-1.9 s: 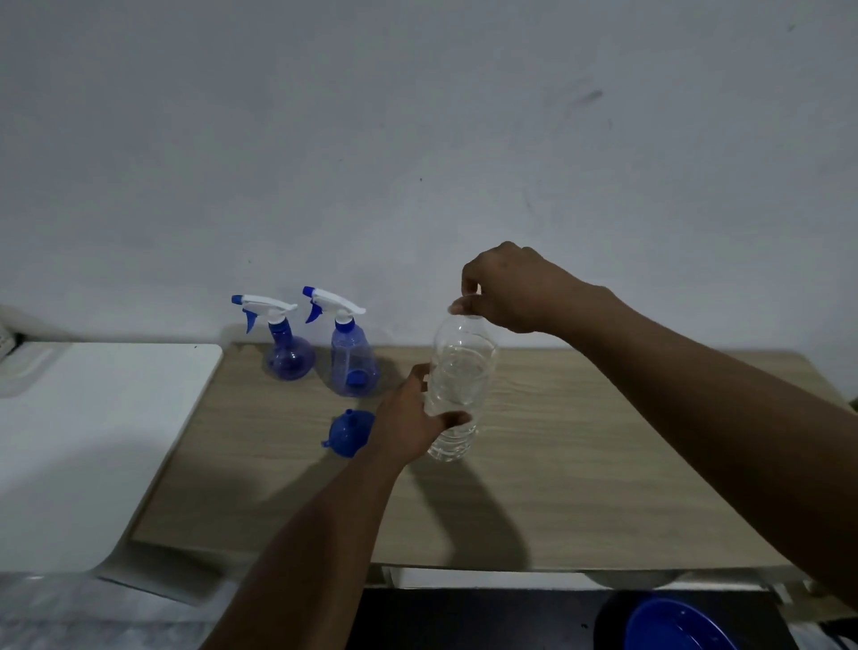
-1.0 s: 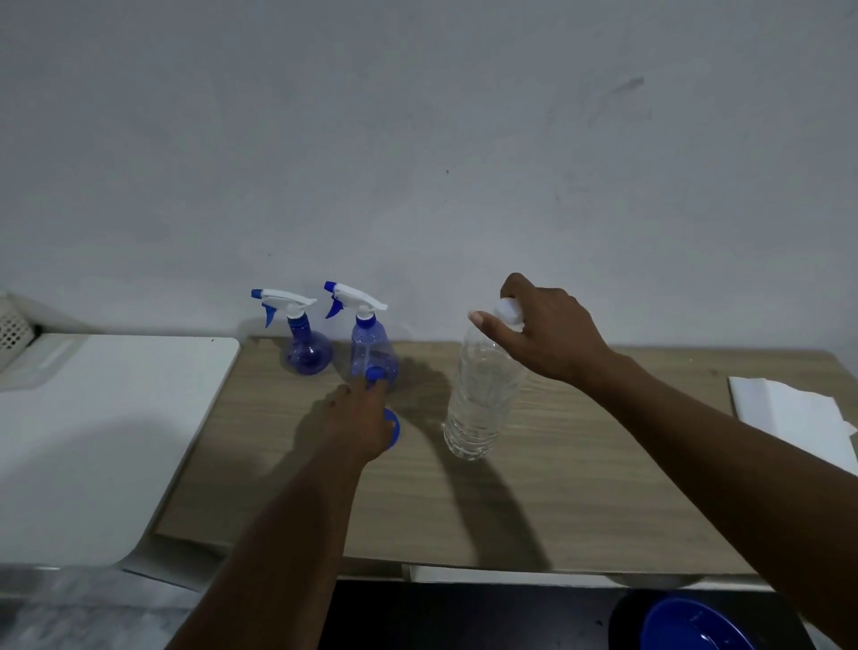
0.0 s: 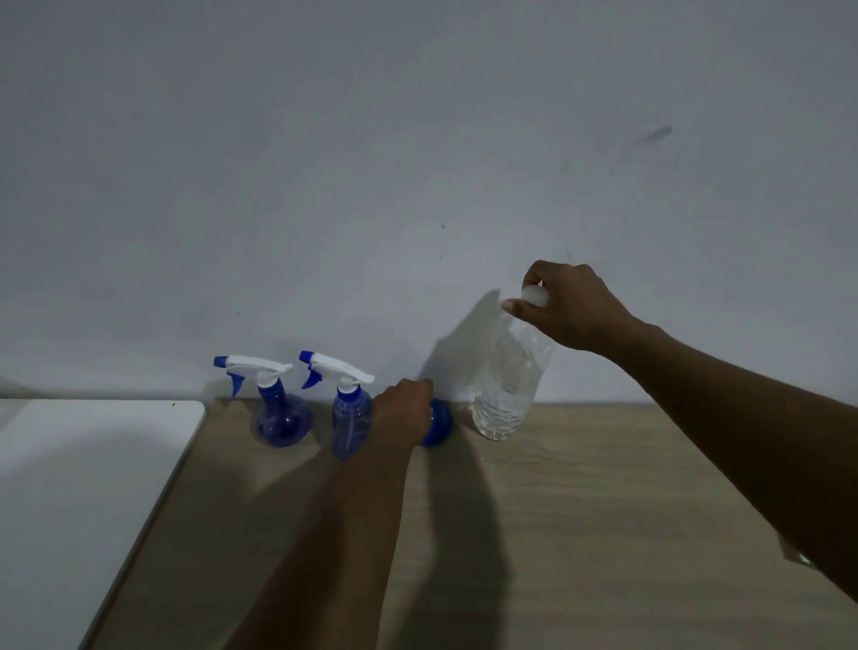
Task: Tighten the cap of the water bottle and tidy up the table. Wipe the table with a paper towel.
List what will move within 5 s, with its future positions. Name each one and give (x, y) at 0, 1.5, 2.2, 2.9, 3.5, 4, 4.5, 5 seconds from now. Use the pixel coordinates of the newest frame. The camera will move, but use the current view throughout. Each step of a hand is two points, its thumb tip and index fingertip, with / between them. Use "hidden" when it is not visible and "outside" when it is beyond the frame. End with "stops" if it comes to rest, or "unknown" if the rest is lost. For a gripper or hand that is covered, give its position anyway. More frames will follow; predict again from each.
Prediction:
white paper towel sheet: hidden hidden hidden hidden (816, 487) (768, 504) (557, 499) (363, 537)
left hand: (417, 404)/(422, 401) (784, 557)/(752, 523) (839, 552)/(787, 553) (856, 525)/(844, 524) (789, 489)/(776, 486) (732, 462)/(749, 460) (510, 483)/(532, 462) (307, 531)/(293, 486)
right hand: (505, 299)/(530, 293) outside outside outside outside (835, 477)/(827, 476) (604, 492)/(599, 481) (405, 542)/(434, 483)

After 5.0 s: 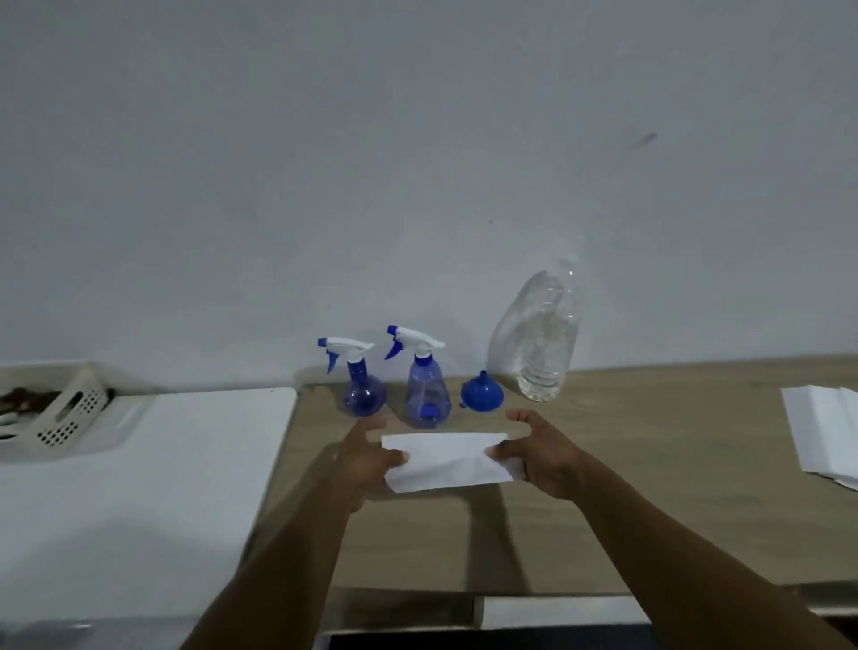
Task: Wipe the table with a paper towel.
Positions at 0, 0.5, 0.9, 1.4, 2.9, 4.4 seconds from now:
white paper towel sheet: (452, 460) (429, 463) (418, 448) (403, 450) (368, 441) (462, 444)
left hand: (410, 456)/(393, 428) (386, 454)/(387, 422) (377, 448)/(371, 421) (362, 446)/(358, 446) (313, 501)/(303, 475) (396, 495)/(388, 477)
right hand: (486, 457)/(501, 420) (469, 456)/(461, 433) (452, 432)/(451, 417) (443, 437)/(444, 437) (340, 478)/(341, 444) (453, 474)/(452, 439)

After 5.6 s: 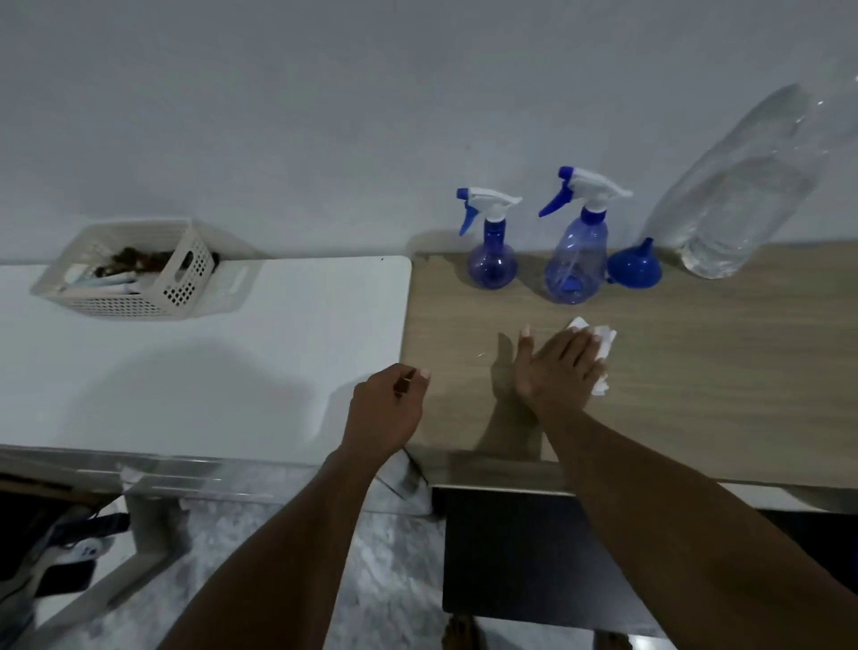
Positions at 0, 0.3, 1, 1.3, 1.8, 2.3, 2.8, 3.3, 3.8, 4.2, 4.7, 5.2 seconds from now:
white paper towel sheet: (594, 351) (467, 343) (565, 397) (750, 399) (819, 440) (550, 412) (451, 426) (604, 434) outside outside outside outside
left hand: (422, 369)/(424, 385) (368, 371)/(374, 394) (506, 396)/(505, 426) (633, 437)/(622, 451) (618, 494)/(593, 477) (417, 526)/(405, 502) (394, 543)/(390, 511) (477, 549)/(467, 511) (795, 548)/(764, 499) outside outside outside
right hand: (527, 334)/(577, 333) (411, 354)/(451, 328) (546, 457)/(542, 400) (723, 445)/(713, 391) (727, 434)/(786, 428) (477, 421)/(532, 395) (442, 489)/(432, 429) (632, 476)/(581, 432) outside outside outside outside

